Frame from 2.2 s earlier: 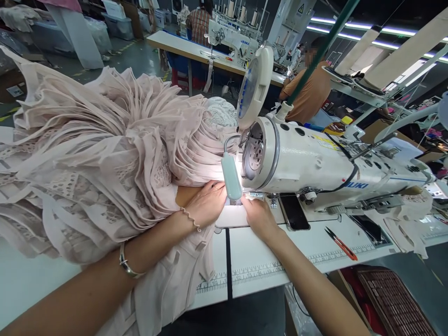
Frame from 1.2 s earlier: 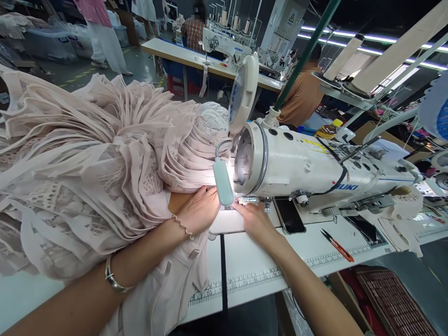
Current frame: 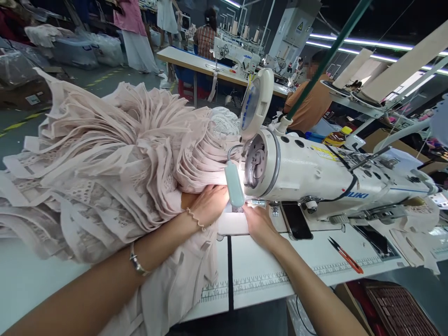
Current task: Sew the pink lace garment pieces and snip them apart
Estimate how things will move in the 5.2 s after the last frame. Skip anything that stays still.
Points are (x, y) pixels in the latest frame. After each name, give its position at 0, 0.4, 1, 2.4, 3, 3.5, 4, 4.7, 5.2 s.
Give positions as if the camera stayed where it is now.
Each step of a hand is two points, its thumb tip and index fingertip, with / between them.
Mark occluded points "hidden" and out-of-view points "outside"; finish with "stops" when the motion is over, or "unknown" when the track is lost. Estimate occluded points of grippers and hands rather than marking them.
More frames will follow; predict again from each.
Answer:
pink lace garment piece: (197, 252) (203, 251) (205, 235) hidden hidden hidden hidden hidden hidden
pink lace garment piece: hidden hidden hidden (193, 212) (204, 207) (206, 206) (205, 205) (191, 211) (192, 207)
left hand: (227, 197)/(230, 202) (229, 197)/(234, 198) (167, 310)/(173, 311) (222, 214)/(223, 220) (220, 220)/(222, 222) (226, 225)/(216, 234) (222, 225)/(215, 234) stops
right hand: (247, 213)/(236, 208) (245, 210)/(242, 211) (220, 232)/(229, 227) (242, 224)/(239, 220) (234, 215)/(235, 225) (224, 227)/(229, 225) (226, 226)/(228, 228) (230, 229)/(221, 233) (228, 239)/(220, 242)

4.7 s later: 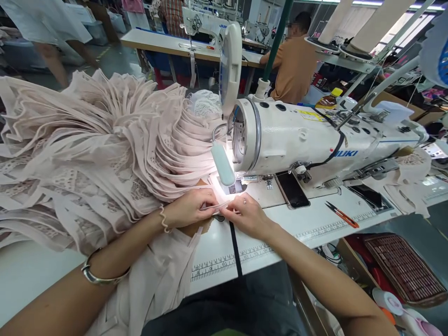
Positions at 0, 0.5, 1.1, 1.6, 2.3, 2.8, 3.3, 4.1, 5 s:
pink lace garment piece: (188, 198) (187, 194) (198, 203) stops
left hand: (219, 207)/(215, 216) (219, 206)/(214, 215) (219, 197)/(227, 194) (224, 207)/(231, 199) (228, 211)/(234, 200) (227, 213)/(231, 208) (225, 206)/(232, 199) (227, 210)/(234, 201) (226, 209)/(235, 199)
right hand: (229, 209)/(221, 214) (228, 218)/(221, 222) (247, 207)/(239, 209) (256, 179)/(257, 178) unknown

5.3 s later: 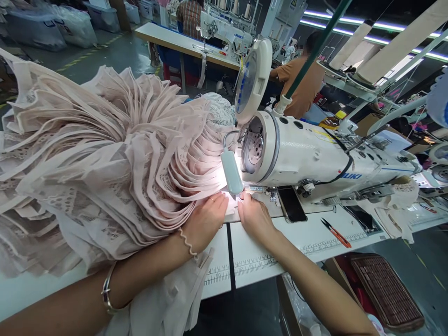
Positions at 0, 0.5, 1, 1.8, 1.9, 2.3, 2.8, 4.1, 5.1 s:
pink lace garment piece: (195, 207) (202, 208) (202, 206) (204, 210) (203, 210) (203, 208) (199, 207) (199, 193) (198, 195)
left hand: (221, 209)/(231, 201) (227, 220)/(239, 209) (229, 218)/(238, 207) (233, 215)/(239, 206) (232, 216)/(239, 206) (232, 215)/(239, 204) (232, 210)/(240, 201) (223, 203)/(238, 195) (227, 206)/(229, 209)
right hand: (240, 202)/(240, 202) (243, 203)/(241, 206) (243, 213)/(236, 201) (245, 203)/(234, 197) (245, 202)/(233, 196) (246, 203)/(234, 196) (249, 203)/(235, 197) (249, 204)/(233, 198) (242, 202)/(239, 211)

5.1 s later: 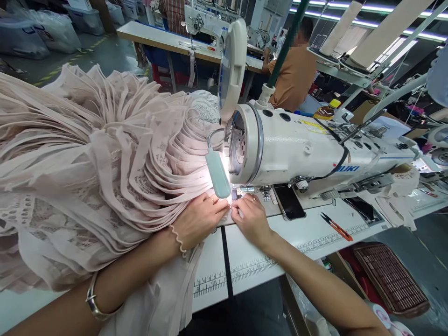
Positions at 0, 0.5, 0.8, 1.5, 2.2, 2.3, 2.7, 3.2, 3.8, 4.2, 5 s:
pink lace garment piece: (189, 200) (190, 200) (190, 199) (189, 200) (188, 200) (188, 200) (184, 205) (187, 197) (181, 199) (183, 201) (184, 207)
left hand: (220, 209)/(223, 212) (223, 208)/(224, 210) (219, 209)/(224, 210) (214, 207)/(227, 205) (218, 208)/(217, 213) (217, 207)/(217, 212) (208, 206)/(211, 211) unknown
right hand: (236, 204)/(233, 213) (243, 211)/(231, 208) (244, 210)/(228, 210) (244, 209)/(229, 209) (245, 209)/(226, 198) (246, 208)/(227, 198) (245, 206)/(231, 198) (245, 201)/(231, 200) (249, 204)/(231, 197) stops

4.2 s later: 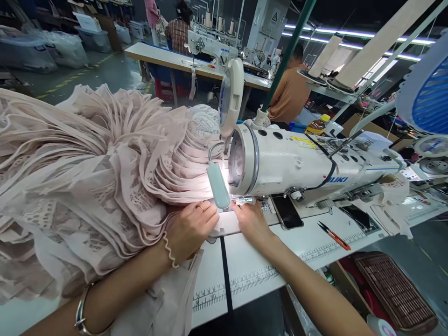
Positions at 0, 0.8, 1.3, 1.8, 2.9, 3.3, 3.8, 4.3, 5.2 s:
pink lace garment piece: (183, 211) (184, 218) (182, 215) (184, 213) (193, 217) stops
left hand: (213, 216)/(212, 225) (222, 223)/(218, 233) (213, 221)/(216, 226) (212, 220)/(220, 215) (218, 228)/(225, 216) (219, 230)/(225, 217) (218, 229)/(225, 217) (217, 229)/(226, 217) (219, 233)/(230, 219)
right hand: (244, 213)/(231, 208) (245, 214)/(231, 210) (241, 206)/(239, 209) (253, 217)/(248, 218) (242, 214)/(237, 213) (241, 219)/(242, 223) (239, 220)/(234, 215) (249, 214)/(241, 214) (236, 215)/(234, 217)

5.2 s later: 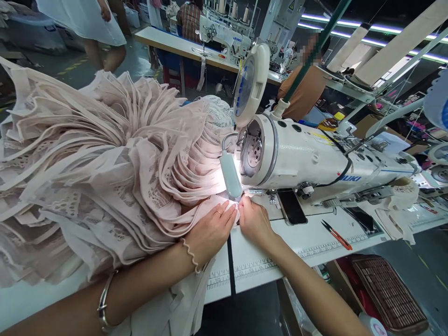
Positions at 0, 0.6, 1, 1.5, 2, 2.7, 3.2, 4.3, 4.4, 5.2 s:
pink lace garment piece: (202, 209) (198, 211) (202, 209) (201, 207) (201, 206) (198, 206) (196, 198) stops
left hand: (225, 222)/(237, 210) (228, 215)/(233, 210) (233, 217)/(239, 211) (233, 215)/(239, 209) (233, 212)/(238, 205) (228, 208)/(231, 208) unknown
right hand: (242, 207)/(239, 208) (240, 213)/(233, 204) (244, 206)/(233, 200) (249, 205)/(235, 198) (250, 207)/(234, 199) (250, 206)/(234, 201) (240, 209)/(234, 203) (246, 208)/(237, 203) (241, 208)/(236, 209) (243, 206)/(239, 209)

